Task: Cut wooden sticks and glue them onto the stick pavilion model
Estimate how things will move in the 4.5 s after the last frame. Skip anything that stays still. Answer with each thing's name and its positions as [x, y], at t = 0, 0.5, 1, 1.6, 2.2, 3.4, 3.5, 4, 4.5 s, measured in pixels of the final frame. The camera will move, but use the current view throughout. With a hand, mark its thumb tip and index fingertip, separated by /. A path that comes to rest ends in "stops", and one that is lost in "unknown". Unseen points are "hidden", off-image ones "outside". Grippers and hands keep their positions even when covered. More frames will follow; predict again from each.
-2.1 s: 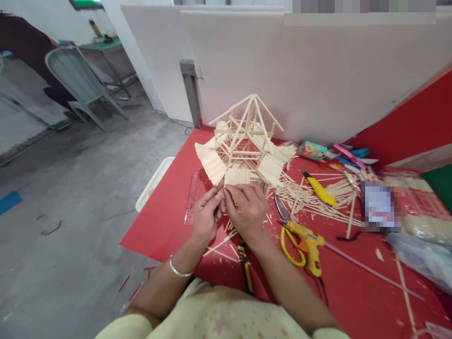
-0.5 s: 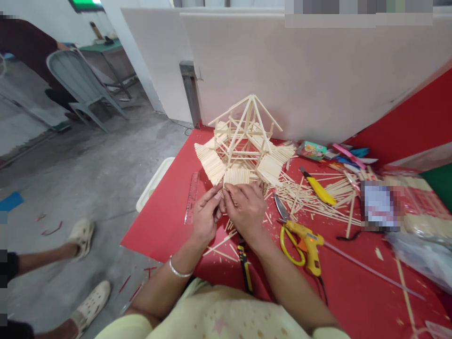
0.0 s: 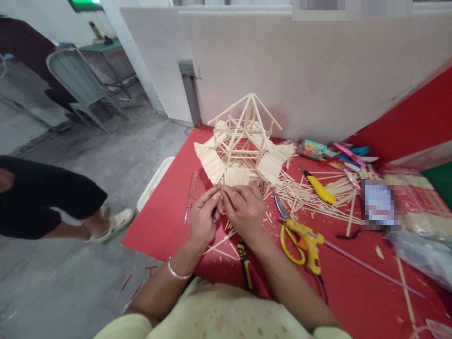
yellow and black snips: [243, 257] [243, 257] [243, 257] [243, 257] [247, 243] [253, 246] [255, 245] [265, 240] [249, 255]
left hand: [220, 193]/[222, 188] [227, 224]/[223, 229] [222, 221]/[220, 226] [224, 215]/[223, 215] [218, 220]/[216, 223] [218, 221]/[217, 222] [220, 221]/[218, 222] [217, 218]/[217, 219] [225, 223]/[227, 229]
right hand: [225, 197]/[223, 187] [241, 239]/[237, 233] [255, 232]/[254, 231] [239, 257]/[250, 231] [240, 257]/[251, 233] [249, 261]/[258, 235] [250, 259]/[260, 235] [252, 249]/[250, 237] [236, 224]/[233, 217]

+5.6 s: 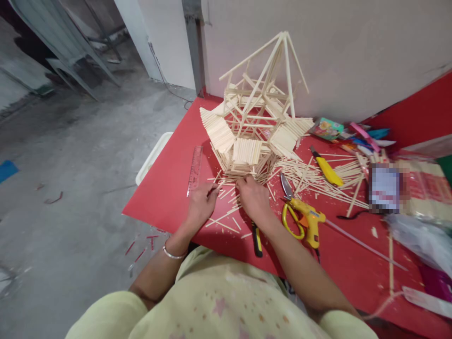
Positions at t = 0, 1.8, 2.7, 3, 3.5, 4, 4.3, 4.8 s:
short wooden stick: [217, 177] [202, 174] [216, 178] [213, 177] [214, 176] [210, 175] [227, 185] [242, 199]
thin wooden stick: hidden hidden hidden hidden hidden [226, 180] [242, 184] [247, 189]
left hand: [218, 188]/[221, 191] [207, 178]/[206, 179] [216, 182]/[218, 184] [214, 182]/[215, 181] [212, 184]/[214, 183] [214, 181]/[214, 184] [231, 191]/[230, 194] [246, 202]/[242, 205]

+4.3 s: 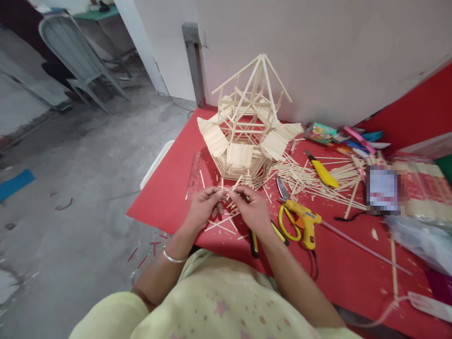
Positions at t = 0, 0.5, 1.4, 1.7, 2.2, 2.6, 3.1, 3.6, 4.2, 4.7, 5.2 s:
short wooden stick: [222, 186] [236, 199] [238, 201] [225, 191] hidden hidden hidden hidden hidden hidden hidden
thin wooden stick: [236, 186] [240, 190] [243, 191] [256, 187] [237, 182] [228, 177] [227, 173] [226, 172] [230, 192] [246, 198] [276, 192]
left hand: [225, 192]/[226, 195] [239, 201]/[237, 205] [242, 206]/[240, 210] [231, 195]/[228, 198] [222, 178]/[223, 180] [227, 171]/[224, 171] [220, 180]/[221, 178] unknown
right hand: [231, 192]/[229, 193] [237, 198]/[236, 199] [240, 197]/[237, 199] [248, 190]/[245, 190] [236, 186]/[230, 178] [231, 182]/[226, 182] [228, 166]/[223, 172] [227, 164]/[222, 169] [242, 205]/[235, 203] [271, 227]/[268, 221] [324, 174]/[328, 170]

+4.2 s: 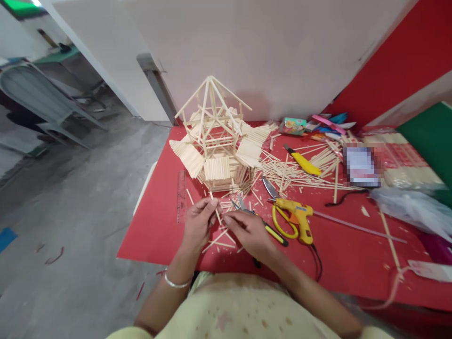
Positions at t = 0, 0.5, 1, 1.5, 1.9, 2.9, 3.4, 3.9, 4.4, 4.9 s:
yellow utility knife: [303, 161] [303, 161] [301, 157] [306, 194] [254, 240] [256, 239] [238, 253] [247, 250] [241, 251] [240, 255]
thin wooden stick: [215, 209] [233, 211] [259, 199] [244, 199] [227, 221] [206, 249] [213, 243] [198, 248] [218, 240] [217, 246]
left hand: [217, 201]/[218, 203] [237, 214]/[237, 213] [262, 202]/[261, 204] [246, 202]/[246, 204] [231, 222]/[234, 223] [211, 245]/[213, 259] [222, 239]/[222, 254] [204, 248]/[206, 261] [219, 238]/[221, 253] [223, 246]/[223, 258]
right hand: [230, 219]/[224, 218] [264, 234]/[261, 228] [303, 166]/[306, 161] [301, 204]/[299, 187] [259, 249]/[256, 229] [262, 261]/[261, 238] [249, 262]/[244, 241] [258, 262]/[256, 240] [251, 262]/[245, 241] [249, 266]/[241, 246]

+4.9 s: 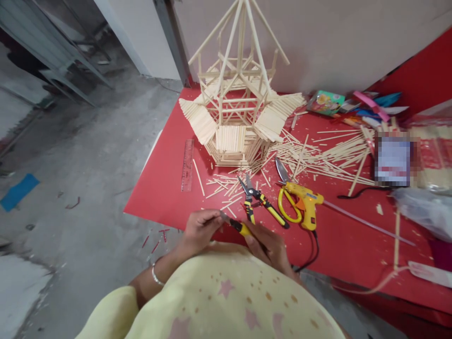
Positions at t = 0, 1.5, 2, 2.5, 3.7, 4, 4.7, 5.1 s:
yellow utility knife: [242, 229] [240, 235] [326, 162] [331, 164] stops
thin wooden stick: [219, 217] [212, 226] [216, 207] [215, 186] [215, 159] stops
left hand: [226, 218]/[224, 229] [220, 226]/[222, 235] [215, 200]/[219, 204] [216, 173]/[217, 177] [215, 145]/[213, 156] stops
right hand: [248, 239]/[243, 221] [246, 244]/[246, 227] [322, 174]/[334, 166] [258, 192]/[246, 188] [214, 155]/[214, 166] [216, 153]/[214, 167] [215, 151]/[213, 165] [215, 150]/[213, 164]

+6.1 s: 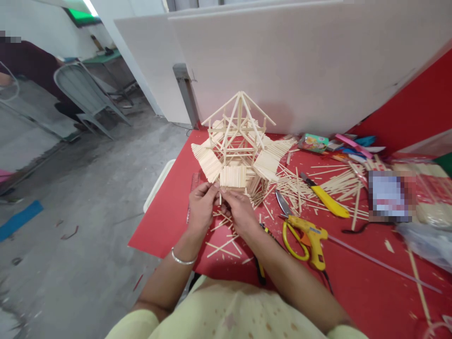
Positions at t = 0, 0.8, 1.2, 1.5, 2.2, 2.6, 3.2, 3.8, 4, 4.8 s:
yellow and black snips: [261, 239] [261, 239] [261, 239] [261, 239] [261, 239] [261, 239] [253, 232] [271, 244] [278, 239] [257, 245]
thin wooden stick: [220, 196] [220, 196] [220, 196] [220, 197] [219, 198] [240, 242] [240, 221] [233, 217] [239, 217] [245, 225]
left hand: [220, 184]/[218, 194] [219, 184]/[217, 195] [219, 184]/[217, 195] [219, 184]/[217, 195] [220, 199]/[219, 204] [241, 246]/[240, 248] [236, 223]/[235, 223] [232, 218]/[232, 219] [238, 220]/[236, 221] [241, 229]/[241, 229]
right hand: [221, 187]/[219, 200] [221, 188]/[220, 201] [220, 188]/[220, 201] [220, 188]/[219, 201] [224, 204]/[220, 214] [247, 250]/[263, 261] [252, 262]/[269, 233] [283, 258]/[266, 248] [285, 269]/[263, 255] [261, 260]/[260, 230]

